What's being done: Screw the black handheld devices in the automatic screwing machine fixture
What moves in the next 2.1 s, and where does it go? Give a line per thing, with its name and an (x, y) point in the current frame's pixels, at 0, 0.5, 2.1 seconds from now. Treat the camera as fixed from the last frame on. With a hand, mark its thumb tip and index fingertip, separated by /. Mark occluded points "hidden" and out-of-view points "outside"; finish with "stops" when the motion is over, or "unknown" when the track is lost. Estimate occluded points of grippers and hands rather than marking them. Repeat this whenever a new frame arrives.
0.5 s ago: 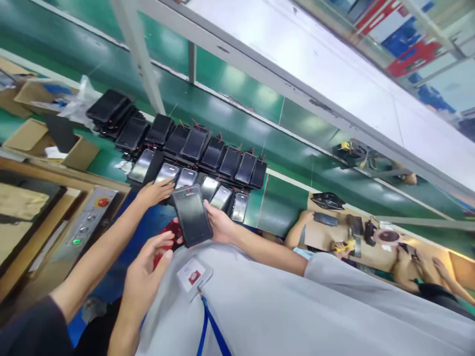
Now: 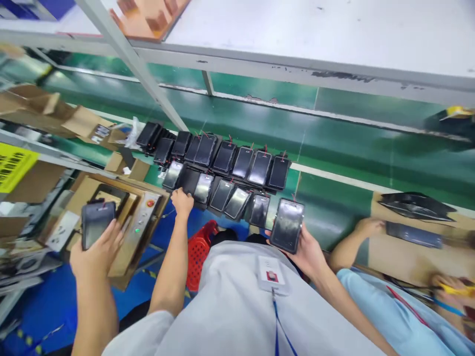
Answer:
black handheld device: (287, 225) (273, 220) (321, 211)
black foam sheet: (189, 181) (169, 168) hidden
left hand: (91, 222)/(121, 216) (176, 178)/(172, 175) (317, 204)/(316, 209)
right hand: (294, 217)/(274, 217) (283, 212)/(266, 209) (333, 207)/(330, 209)

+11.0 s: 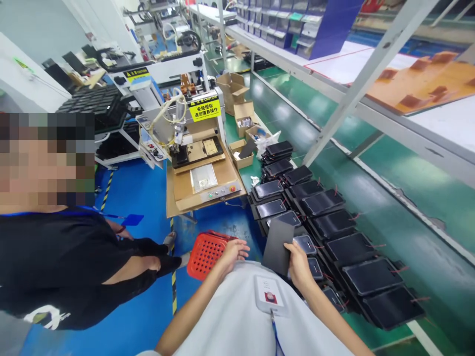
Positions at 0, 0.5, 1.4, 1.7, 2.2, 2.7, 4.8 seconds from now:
black handheld device: (180, 156) (180, 156) (181, 162) (180, 164) (189, 167) (202, 171) outside
black handheld device: (332, 300) hidden hidden hidden hidden hidden (337, 311)
black foam sheet: (278, 246) (255, 230) (200, 164) (188, 159) (191, 160) (227, 170) hidden
left hand: (246, 242)/(246, 243) (226, 234)/(227, 235) (178, 165)/(177, 167) (180, 167)/(179, 169) unknown
right hand: (284, 244)/(283, 240) (258, 225)/(257, 223) (201, 161)/(196, 162) (191, 157)/(186, 157) (193, 158)/(187, 157) (229, 165)/(230, 168) (342, 312)/(338, 318)

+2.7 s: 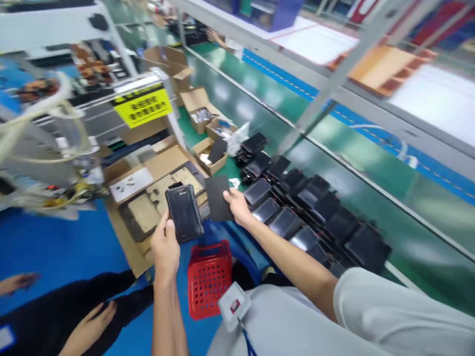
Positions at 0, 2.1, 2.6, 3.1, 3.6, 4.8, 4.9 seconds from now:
black handheld device: (184, 213) (393, 325) (393, 325) hidden hidden hidden hidden
black handheld device: hidden (355, 290) (372, 319) (281, 284) (242, 262) (148, 210) (147, 210)
black foam sheet: (219, 198) hidden (340, 279) (288, 240) (264, 196) hidden hidden
left hand: (173, 219)/(173, 209) (344, 300)/(340, 282) (368, 331)/(345, 311) (281, 292)/(270, 282) (240, 269)/(234, 257) (146, 218)/(140, 217) (146, 218)/(140, 218)
right hand: (221, 191)/(220, 192) (361, 288)/(359, 294) (388, 318)/(365, 298) (299, 231)/(295, 232) (264, 197)/(262, 197) (133, 196)/(139, 197) (134, 196)/(140, 197)

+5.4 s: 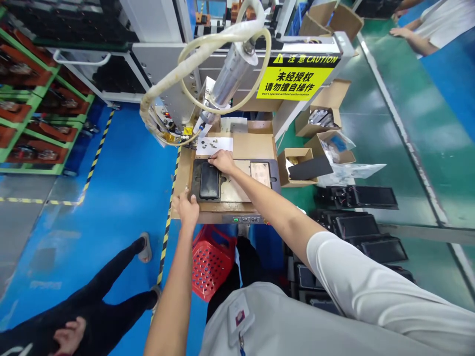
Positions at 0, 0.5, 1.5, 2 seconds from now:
left hand: (195, 195)/(190, 189) (206, 194)/(188, 184) (216, 193)/(215, 180) (202, 230)/(193, 215)
right hand: (209, 159)/(211, 162) (213, 159)/(209, 158) (257, 261)/(247, 259) (247, 251)/(243, 243)

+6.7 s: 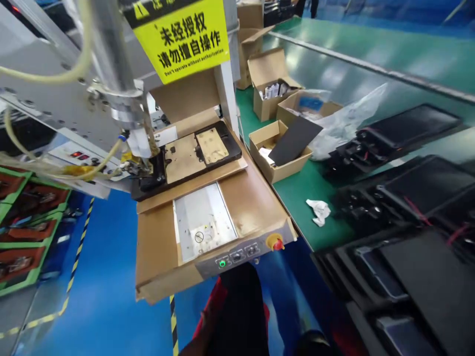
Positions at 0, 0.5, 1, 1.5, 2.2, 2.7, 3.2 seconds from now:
black foam sheet: (434, 287) (434, 287) (434, 287) (434, 287) (424, 315) (145, 287) (135, 289)
red plastic stool: (215, 307) (215, 307) (215, 307) (263, 341) (256, 319) stops

